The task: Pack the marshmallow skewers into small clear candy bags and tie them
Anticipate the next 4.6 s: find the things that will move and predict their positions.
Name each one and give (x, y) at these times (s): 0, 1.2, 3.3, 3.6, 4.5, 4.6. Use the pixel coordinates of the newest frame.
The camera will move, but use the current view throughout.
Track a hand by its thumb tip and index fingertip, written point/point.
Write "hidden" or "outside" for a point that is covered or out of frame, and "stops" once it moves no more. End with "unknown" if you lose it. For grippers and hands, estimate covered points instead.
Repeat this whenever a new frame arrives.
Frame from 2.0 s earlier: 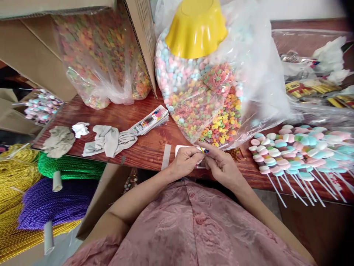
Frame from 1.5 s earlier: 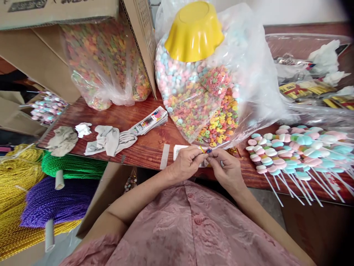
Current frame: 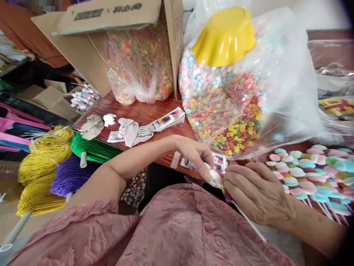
marshmallow skewer with blue base: hidden (344, 190) (282, 164) (242, 155) (229, 159) (230, 162)
left hand: (212, 185)/(215, 179) (197, 172)/(205, 167) (207, 157)/(208, 158) (208, 156)/(209, 160) (213, 163)/(211, 157) (214, 163)/(209, 158)
right hand: (231, 185)/(226, 189) (232, 172)/(227, 172) (338, 170)/(328, 184) (277, 163)/(273, 164) (256, 168)/(252, 164) (256, 171)/(252, 167)

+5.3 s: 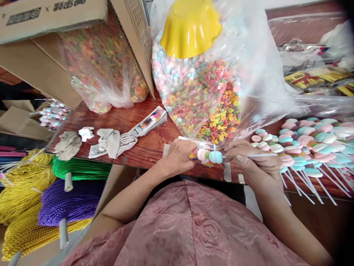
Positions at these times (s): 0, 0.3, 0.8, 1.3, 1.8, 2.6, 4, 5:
marshmallow skewer with blue base: (210, 156) (213, 154) (201, 156) (207, 147) (203, 150) (208, 151) (198, 156) (194, 153)
left hand: (198, 156)/(194, 156) (197, 154)/(194, 150) (201, 153)/(195, 155) (194, 153)/(191, 152) (196, 154)/(196, 148) (204, 164)/(205, 134) (212, 169)/(206, 160) (196, 144)/(200, 141)
right hand: (234, 156)/(227, 156) (237, 148)/(231, 152) (221, 151)/(215, 155) (235, 142)/(224, 147) (222, 144)/(218, 147) (230, 143)/(226, 147) (202, 152)/(199, 155) (201, 147)/(200, 152)

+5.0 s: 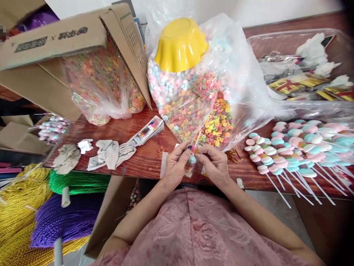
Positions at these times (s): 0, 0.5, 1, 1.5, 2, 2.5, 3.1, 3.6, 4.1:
marshmallow skewer with blue base: (191, 160) (188, 170) (189, 174) (190, 178) (197, 175) (189, 173) (195, 179) (186, 199) (186, 167)
small clear printed candy bag: (190, 164) (185, 173) (186, 177) (187, 181) (194, 178) (188, 175) (192, 181) (181, 197) (184, 167)
gold twist tie: hidden hidden hidden hidden (247, 149) (194, 161) hidden hidden hidden
left hand: (192, 151)/(196, 148) (197, 159)/(193, 169) (195, 184)/(193, 187) (202, 170)/(199, 174) (206, 167)/(204, 170) (195, 165)/(195, 169) (205, 174)/(201, 179) (197, 205)/(201, 202) (190, 176)/(183, 172)
right hand: (197, 154)/(197, 158) (201, 158)/(192, 155) (199, 179)/(202, 187) (251, 157)/(245, 158) (244, 161)/(240, 162) (199, 164)/(195, 158) (202, 174)/(205, 179) (207, 204)/(204, 204) (195, 172)/(198, 176)

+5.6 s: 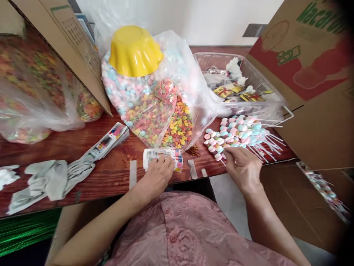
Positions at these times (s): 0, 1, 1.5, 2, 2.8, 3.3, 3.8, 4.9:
left hand: (165, 171)/(173, 164) (170, 166)/(175, 160) (169, 171)/(174, 163) (170, 171)/(175, 164) (169, 171)/(173, 165) (169, 164)/(171, 162) stops
right hand: (227, 153)/(223, 152) (247, 149)/(243, 148) (239, 110)/(241, 123) (222, 122)/(232, 124) (222, 122)/(220, 125) (241, 126)/(239, 127) unknown

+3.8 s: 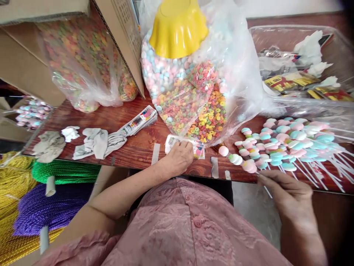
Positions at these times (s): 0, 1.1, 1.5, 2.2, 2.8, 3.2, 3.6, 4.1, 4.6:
pink and white marshmallow skewer: hidden (228, 157) (225, 159) (216, 158) (217, 155) (218, 158) (215, 159) (213, 163) (210, 162)
left hand: (188, 156)/(190, 154) (188, 155)/(190, 154) (188, 148)/(185, 152) (185, 148)/(185, 149) (185, 150)/(184, 155) (187, 152)/(181, 154) (187, 154)/(183, 153) (188, 154)/(182, 155) (187, 154)/(182, 156)

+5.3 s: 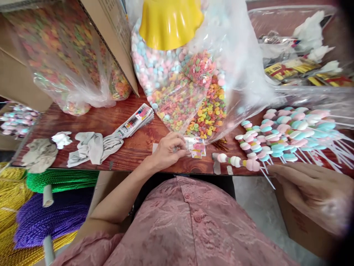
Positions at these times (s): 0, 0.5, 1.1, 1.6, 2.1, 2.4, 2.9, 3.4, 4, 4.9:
pink and white marshmallow skewer: (238, 162) (203, 158) (194, 162) (194, 161) (215, 111) (201, 121) (196, 133) (204, 147) (213, 163) (211, 163)
small clear printed candy bag: (191, 148) (179, 150) (175, 155) (183, 149) (188, 150) (188, 149) (187, 149) (188, 148) (187, 151) (191, 155)
left hand: (191, 153)/(184, 154) (180, 144)/(189, 152) (174, 149)/(178, 156) (184, 151)/(183, 153) (187, 150)/(181, 155) (185, 158)/(181, 164) (192, 155)/(183, 158) (183, 151)/(174, 154) (188, 159)/(178, 161) (190, 163)/(181, 165)
right hand: (279, 176)/(265, 171) (229, 176)/(223, 171) (209, 177)/(202, 180) (204, 174)/(198, 173) (207, 149)/(208, 142) (202, 149)/(204, 150) (199, 155)/(196, 152) unknown

